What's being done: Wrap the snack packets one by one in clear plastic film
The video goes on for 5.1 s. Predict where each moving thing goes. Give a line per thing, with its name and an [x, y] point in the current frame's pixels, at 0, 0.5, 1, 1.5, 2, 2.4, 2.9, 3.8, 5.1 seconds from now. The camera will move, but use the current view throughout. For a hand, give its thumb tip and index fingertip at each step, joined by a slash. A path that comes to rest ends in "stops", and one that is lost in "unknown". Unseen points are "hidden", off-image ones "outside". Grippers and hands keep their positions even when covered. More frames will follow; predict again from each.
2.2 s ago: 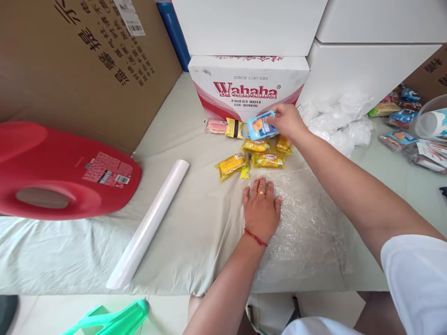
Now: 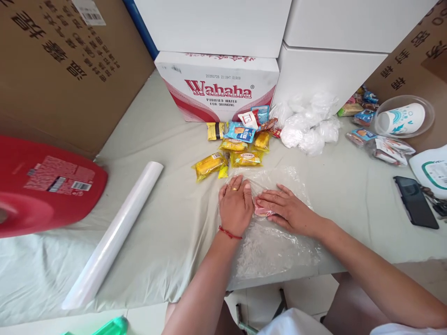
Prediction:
brown snack packet: [269, 125] [266, 125] [281, 176] [266, 210] [285, 188] [269, 198] [271, 199] [267, 201] [259, 208]
clear plastic film sheet: [274, 229] [274, 229] [274, 229] [274, 229] [274, 229] [274, 229] [274, 229] [276, 222] [267, 236]
left hand: [248, 186]/[250, 181] [248, 185]/[251, 180] [246, 184]/[251, 181] [245, 182]/[250, 181] [241, 181]/[248, 178] [245, 182]/[248, 177] [242, 182]/[246, 177] [258, 192]/[248, 177] [227, 212]/[238, 213]
right hand: [268, 221]/[255, 205] [273, 129]/[266, 119] [282, 178]/[277, 178] [273, 221]/[263, 197] [283, 200]/[284, 182] [271, 207]/[268, 191] [273, 185]/[269, 192] [263, 173]/[264, 166] [273, 214]/[265, 218]

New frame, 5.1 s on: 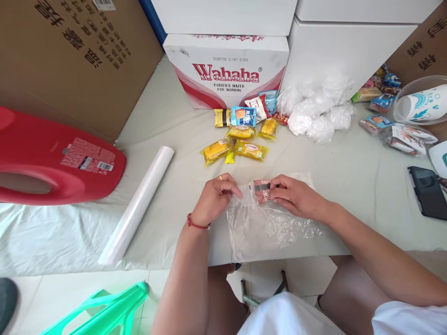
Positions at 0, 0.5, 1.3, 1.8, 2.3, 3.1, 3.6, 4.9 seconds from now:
brown snack packet: [263, 191] [264, 190] [274, 187] [272, 187] [260, 189] [257, 191] [268, 188] [272, 197]
clear plastic film sheet: [269, 216] [273, 217] [276, 216] [271, 201] [261, 191] [254, 193] [268, 189] [281, 195]
left hand: [232, 194]/[242, 196] [252, 179]/[264, 179] [264, 197]/[282, 188] [267, 195]/[280, 193] [235, 189]/[226, 175] [235, 190]/[230, 192] [263, 190]/[270, 187] [271, 195]/[256, 184]
right hand: [276, 198]/[268, 201] [274, 198]/[263, 203] [293, 239]/[286, 232] [279, 178]/[275, 182] [268, 177]/[265, 180] [266, 189]/[253, 185] [271, 190]/[258, 175] [302, 185]/[302, 186]

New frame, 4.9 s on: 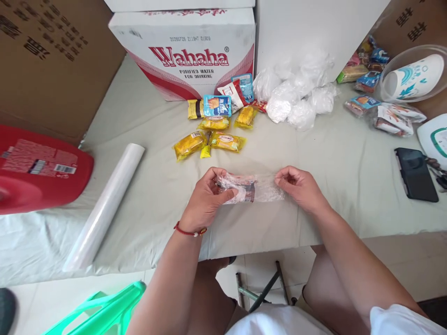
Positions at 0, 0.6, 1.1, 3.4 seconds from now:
pink snack packet: [237, 191] [261, 182] [269, 167] [375, 102]
brown snack packet: [243, 191] [260, 183] [270, 172] [373, 104]
clear plastic film sheet: [251, 188] [262, 182] [270, 169] [375, 102]
left hand: [240, 189]/[226, 177] [255, 188]/[258, 180] [273, 203]/[278, 182] [261, 183]/[260, 181]
right hand: [278, 176]/[279, 177] [265, 183]/[267, 192] [274, 175]/[265, 169] [360, 108]/[379, 91]

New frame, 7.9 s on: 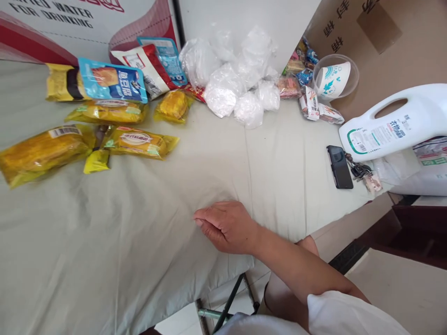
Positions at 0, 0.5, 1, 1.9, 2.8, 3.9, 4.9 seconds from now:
clear plastic film sheet: [221, 96] [221, 96] [221, 96] [218, 102] [166, 185] [195, 192] [168, 186]
right hand: [199, 222]/[193, 223] [199, 224]/[193, 223] [207, 214]/[198, 214] [227, 124]/[228, 122] unknown

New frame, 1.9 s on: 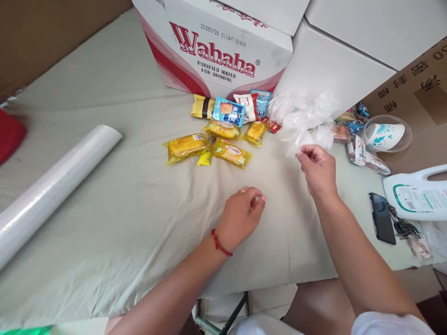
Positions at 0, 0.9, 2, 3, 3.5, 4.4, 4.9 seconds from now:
clear plastic film sheet: [297, 140] [259, 189] [277, 199] [258, 189] [264, 187] [271, 183] [267, 187]
left hand: [264, 199]/[262, 200] [254, 184]/[248, 184] [268, 199]/[247, 196] [256, 182]/[253, 191] [245, 177]/[243, 185] [280, 203]/[265, 170] [250, 174]/[247, 184]

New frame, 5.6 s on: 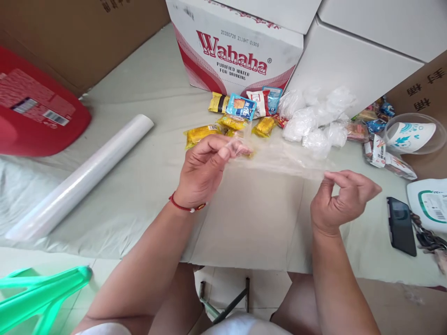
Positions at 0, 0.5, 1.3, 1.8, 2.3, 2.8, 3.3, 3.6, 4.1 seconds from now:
clear plastic film sheet: [279, 158] [276, 182] [279, 181] [285, 184] [291, 182] [292, 186] [292, 199] [271, 190] [292, 209]
left hand: [233, 152]/[230, 160] [249, 208]/[265, 221] [266, 201]/[277, 208] [255, 204]/[262, 206] [260, 206]/[275, 193] [269, 203]/[270, 188] [275, 198]/[274, 203] [282, 204]/[285, 204] [294, 215]/[282, 218]
right hand: [326, 177]/[318, 172] [300, 180]/[293, 178] [294, 179]/[292, 180] [321, 187]/[320, 188] [357, 172]/[354, 168] [327, 176]/[328, 173] [292, 193]/[285, 192] [292, 188]/[274, 192] [302, 181]/[302, 165]

